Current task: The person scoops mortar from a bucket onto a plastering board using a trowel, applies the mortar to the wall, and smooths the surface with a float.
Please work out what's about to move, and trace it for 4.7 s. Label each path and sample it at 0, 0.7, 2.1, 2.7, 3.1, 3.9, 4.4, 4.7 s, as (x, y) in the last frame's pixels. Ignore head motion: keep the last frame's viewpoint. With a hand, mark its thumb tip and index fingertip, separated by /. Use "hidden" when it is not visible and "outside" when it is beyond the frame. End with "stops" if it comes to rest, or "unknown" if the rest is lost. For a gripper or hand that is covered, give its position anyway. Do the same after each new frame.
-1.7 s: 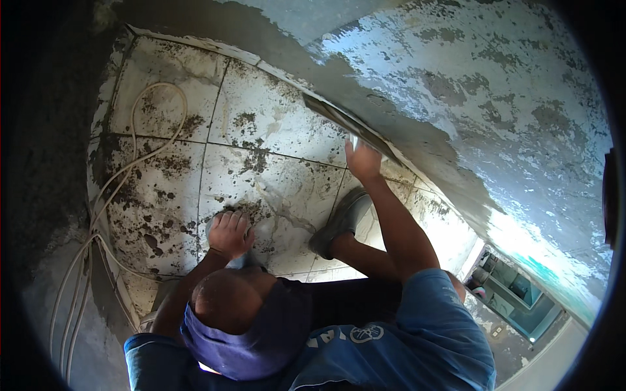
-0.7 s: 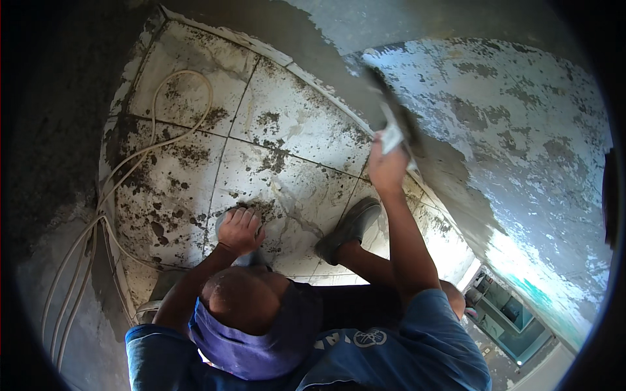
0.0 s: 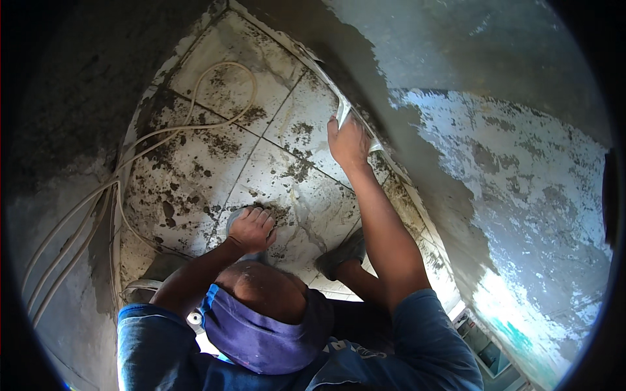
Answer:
rectangular plastering float with white handle: (348, 106) (410, 95) (373, 97) (373, 97) (348, 110) (328, 82) (363, 41) (323, 89)
right hand: (334, 117)/(348, 112) (373, 126)/(373, 128) (347, 113)/(362, 111) (354, 117)/(364, 115) (335, 126)/(353, 113) (316, 102)/(333, 84) (342, 71)/(349, 69) (313, 115)/(330, 104)

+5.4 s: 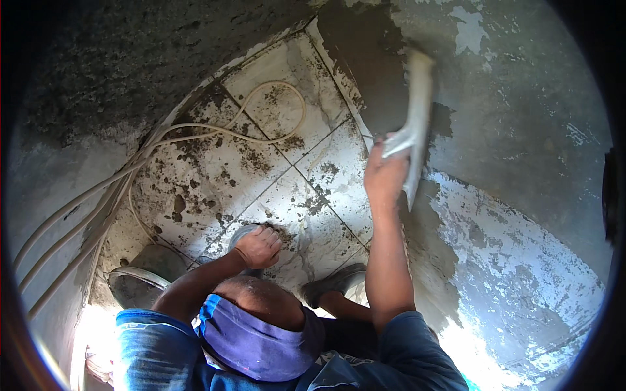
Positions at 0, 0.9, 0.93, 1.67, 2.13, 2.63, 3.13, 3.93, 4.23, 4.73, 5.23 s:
rectangular plastering float with white handle: (417, 127) (357, 77) (350, 69) (393, 115) (410, 194) (365, 149) (393, 86) (420, 103) (385, 124) (339, 75) (404, 83)
right hand: (377, 139)/(391, 132) (328, 103)/(324, 103) (321, 91)/(317, 92) (361, 127)/(361, 123) (377, 193)/(378, 188) (352, 162)/(364, 155) (338, 78)/(330, 88) (382, 95)/(370, 103) (355, 138)/(356, 135) (321, 98)/(333, 95) (365, 97)/(371, 92)

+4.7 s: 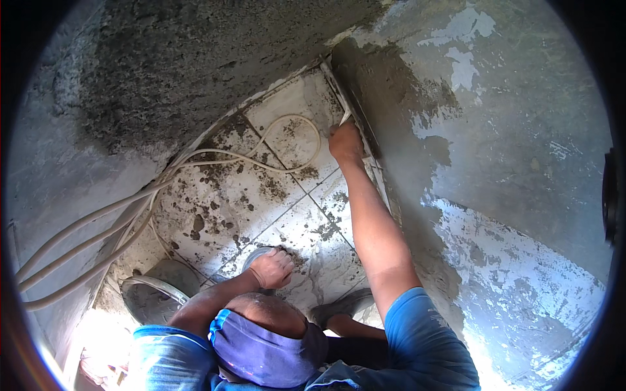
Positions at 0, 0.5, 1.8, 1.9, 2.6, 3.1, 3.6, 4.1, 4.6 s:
rectangular plastering float with white handle: (348, 109) (407, 118) (396, 129) (378, 108) (373, 132) (388, 138) (379, 110) (367, 141) (355, 123)
right hand: (332, 131)/(343, 128) (373, 132)/(378, 127) (356, 149)/(357, 147) (340, 128)/(342, 126) (354, 146)/(362, 153) (369, 154)/(373, 153) (361, 126)/(369, 131) (352, 155)/(362, 154) (342, 137)/(350, 137)

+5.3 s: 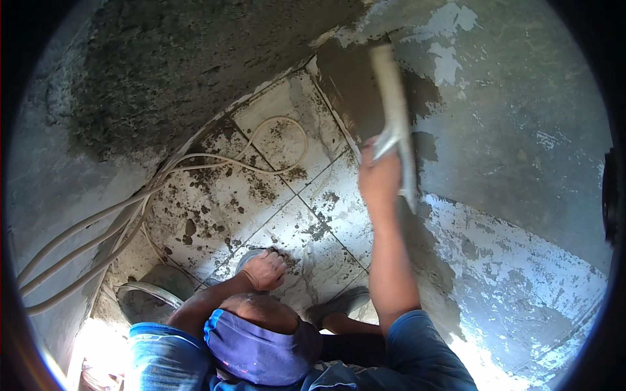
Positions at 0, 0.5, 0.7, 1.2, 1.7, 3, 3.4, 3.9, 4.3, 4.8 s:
rectangular plastering float with white handle: (397, 125) (357, 129) (424, 126) (348, 144) (376, 149) (436, 98) (358, 165) (369, 170) (433, 206) (378, 222)
right hand: (368, 143)/(375, 142) (344, 146)/(351, 148) (393, 151)/(395, 149) (333, 161)/(344, 160) (362, 165)/(373, 164) (400, 125)/(404, 121) (342, 181)/(355, 177) (355, 181)/(373, 173) (409, 216)/(417, 211) (368, 233)/(383, 226)

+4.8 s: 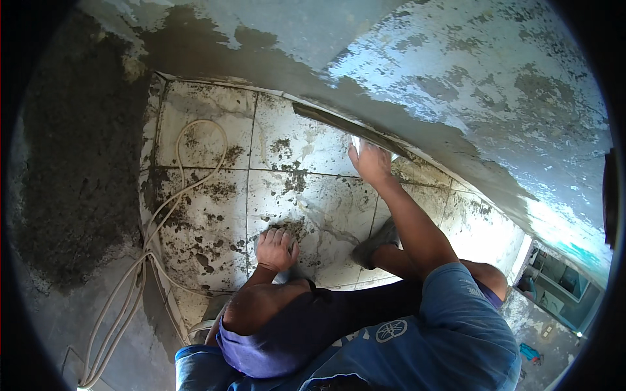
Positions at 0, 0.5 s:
rectangular plastering float with white handle: (352, 129) (350, 169)
right hand: (350, 147)/(362, 128) (350, 187)/(356, 174)

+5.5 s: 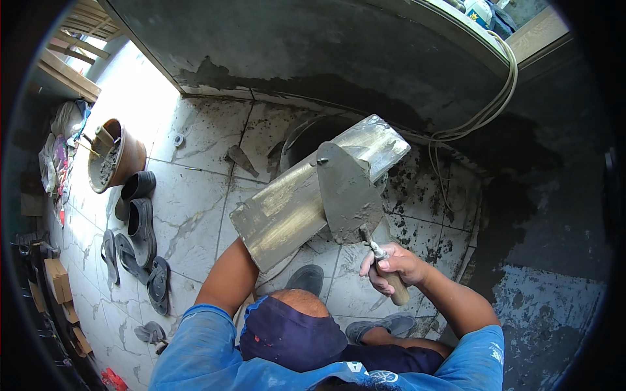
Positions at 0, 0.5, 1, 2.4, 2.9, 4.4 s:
rectangular plastering float with white handle: hidden hidden (448, 224) (440, 316) (446, 319) (436, 323)
pointed trowel with wooden handle: (358, 217) (377, 216) hidden hidden hidden (330, 189)
right hand: (381, 266)/(362, 274) (383, 226)/(373, 236) (451, 332)/(452, 323) (415, 332)/(432, 331) (433, 321)/(433, 322) (427, 326)/(432, 329)

